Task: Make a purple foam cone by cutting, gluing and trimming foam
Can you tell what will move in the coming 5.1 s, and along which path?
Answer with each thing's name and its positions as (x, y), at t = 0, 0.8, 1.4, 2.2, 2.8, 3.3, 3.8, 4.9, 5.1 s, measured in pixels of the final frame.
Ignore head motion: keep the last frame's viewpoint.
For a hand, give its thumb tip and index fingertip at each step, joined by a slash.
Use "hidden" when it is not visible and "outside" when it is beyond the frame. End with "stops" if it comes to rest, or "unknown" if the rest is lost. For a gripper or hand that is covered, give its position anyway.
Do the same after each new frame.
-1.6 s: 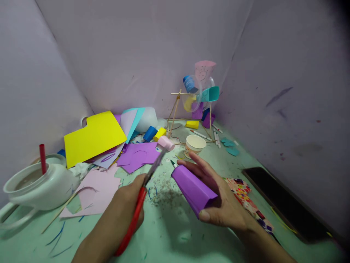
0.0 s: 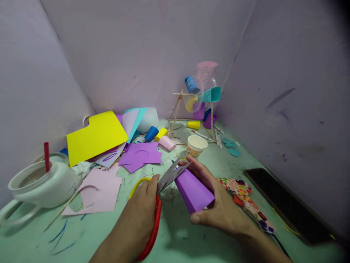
scissors with red and yellow handles: (159, 190) (160, 193) (146, 183) (149, 187) (159, 190) (159, 191) hidden (146, 183) (151, 185)
purple foam cone: (194, 190) (192, 191) (185, 209) (195, 189) (196, 189) (195, 192) (194, 191) (188, 193) (197, 182)
left hand: (154, 200)/(162, 175) (153, 207)/(165, 187) (159, 183)/(156, 181) (157, 188)/(158, 176) (158, 200)/(162, 178) (150, 211)/(164, 183) unknown
right hand: (187, 222)/(187, 158) (186, 221)/(188, 159) (184, 262)/(176, 170) (201, 214)/(186, 160) (191, 223)/(187, 157) (192, 228)/(189, 156) (193, 225)/(189, 157) (193, 221)/(179, 167) (201, 202)/(188, 159)

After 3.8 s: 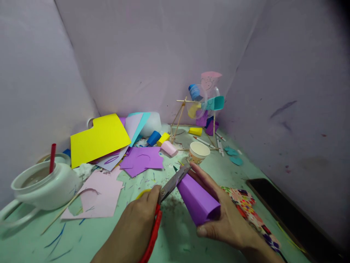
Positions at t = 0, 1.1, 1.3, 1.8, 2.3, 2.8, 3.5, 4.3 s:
scissors with red and yellow handles: hidden (148, 188) (153, 191) (162, 197) (162, 199) (160, 197) (157, 195) (159, 199)
purple foam cone: (198, 199) (192, 202) (201, 190) (197, 198) (196, 198) (195, 197) (196, 200) (193, 203)
right hand: (197, 236)/(192, 164) (198, 232)/(182, 174) (206, 212)/(192, 166) (195, 230)/(190, 168) (196, 232)/(189, 169) (195, 229)/(189, 166) (193, 235)/(191, 164) (190, 239)/(189, 168)

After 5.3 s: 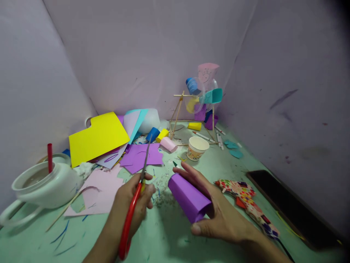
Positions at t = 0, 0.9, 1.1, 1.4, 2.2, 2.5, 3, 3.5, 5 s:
scissors with red and yellow handles: (140, 186) (153, 185) (152, 185) (155, 187) (160, 193) (160, 193) (160, 194) hidden (151, 184)
purple foam cone: (189, 197) (187, 211) (187, 204) (193, 193) (195, 196) (196, 193) (195, 195) (193, 194) (184, 199)
left hand: (154, 181)/(151, 178) (171, 189)/(167, 181) (162, 179)/(165, 182) (155, 193)/(159, 174) (161, 204)/(165, 181) stops
right hand: (189, 237)/(183, 165) (194, 260)/(174, 173) (197, 235)/(176, 172) (198, 224)/(186, 163) (192, 228)/(188, 161) (193, 223)/(191, 159) (194, 227)/(190, 160) (191, 224)/(191, 159) (183, 189)/(176, 175)

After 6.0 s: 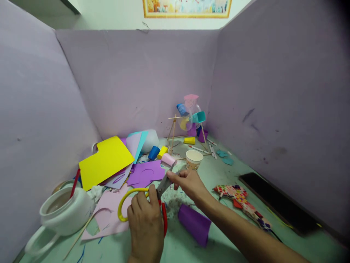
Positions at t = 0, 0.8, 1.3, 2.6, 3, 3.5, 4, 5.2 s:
scissors with red and yellow handles: (157, 195) (148, 197) (150, 192) (166, 199) (165, 198) (157, 195) (156, 193) (168, 202)
purple foam cone: (195, 224) (193, 224) (181, 206) (177, 224) (178, 220) (179, 208) (183, 201) (190, 193)
left hand: (151, 200)/(151, 188) (161, 195)/(156, 190) (163, 188)/(160, 190) (171, 191)/(175, 198) (171, 191)/(173, 197) (166, 191)/(167, 192) (166, 188)/(167, 193) (169, 211)/(168, 189)
right hand: (167, 171)/(174, 188) (199, 229)/(203, 218) (191, 211)/(177, 197) (177, 240)/(172, 215) (179, 227)/(174, 210) (189, 206)/(177, 183) (190, 209)/(175, 186) (203, 205)/(186, 179)

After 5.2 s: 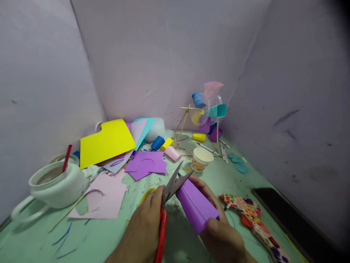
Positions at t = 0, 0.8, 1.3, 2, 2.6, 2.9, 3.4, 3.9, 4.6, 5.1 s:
scissors with red and yellow handles: (164, 201) (163, 201) (164, 200) (163, 202) (163, 205) (143, 192) (145, 189) (147, 194) (164, 201) (164, 202)
purple foam cone: (196, 204) (196, 205) (198, 203) (196, 205) (198, 205) (197, 199) (180, 218) (198, 198) (199, 200) (198, 201)
left hand: (164, 211)/(167, 186) (160, 214)/(165, 188) (160, 217)/(165, 186) (156, 221)/(165, 189) (157, 220)/(168, 193) (152, 188)/(152, 184) (162, 192)/(157, 186) (156, 194)/(156, 182) (163, 216)/(168, 190) (161, 211)/(165, 189)
right hand: (210, 223)/(190, 180) (210, 228)/(192, 182) (211, 224)/(193, 179) (207, 228)/(190, 181) (210, 227)/(193, 180) (213, 210)/(189, 175) (194, 258)/(175, 184) (215, 203)/(190, 174) (217, 210)/(193, 174) (215, 212)/(192, 176)

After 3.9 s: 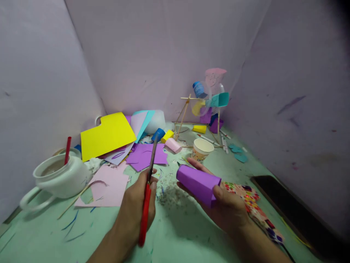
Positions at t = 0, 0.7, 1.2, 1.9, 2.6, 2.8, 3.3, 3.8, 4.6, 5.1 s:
scissors with red and yellow handles: (148, 183) (165, 189) (165, 190) (164, 192) (161, 189) (161, 189) (161, 191) (143, 180) (151, 185) (163, 191)
purple foam cone: (199, 185) (199, 187) (198, 188) (198, 188) (197, 187) (196, 188) (195, 189) (187, 196) (197, 188) (199, 190)
left hand: (157, 183)/(156, 172) (164, 202)/(169, 179) (162, 198)/(166, 179) (161, 203)/(169, 187) (158, 200)/(165, 177) (158, 203)/(165, 176) (154, 207)/(165, 185) (159, 179)/(156, 178) (158, 186)/(158, 175) (160, 207)/(166, 180)
right hand: (215, 189)/(191, 163) (217, 195)/(194, 163) (214, 197)/(193, 165) (213, 198)/(192, 164) (205, 207)/(192, 159) (199, 213)/(191, 159) (197, 213)/(190, 160) (188, 230)/(183, 166) (208, 201)/(188, 163) (210, 209)/(189, 161)

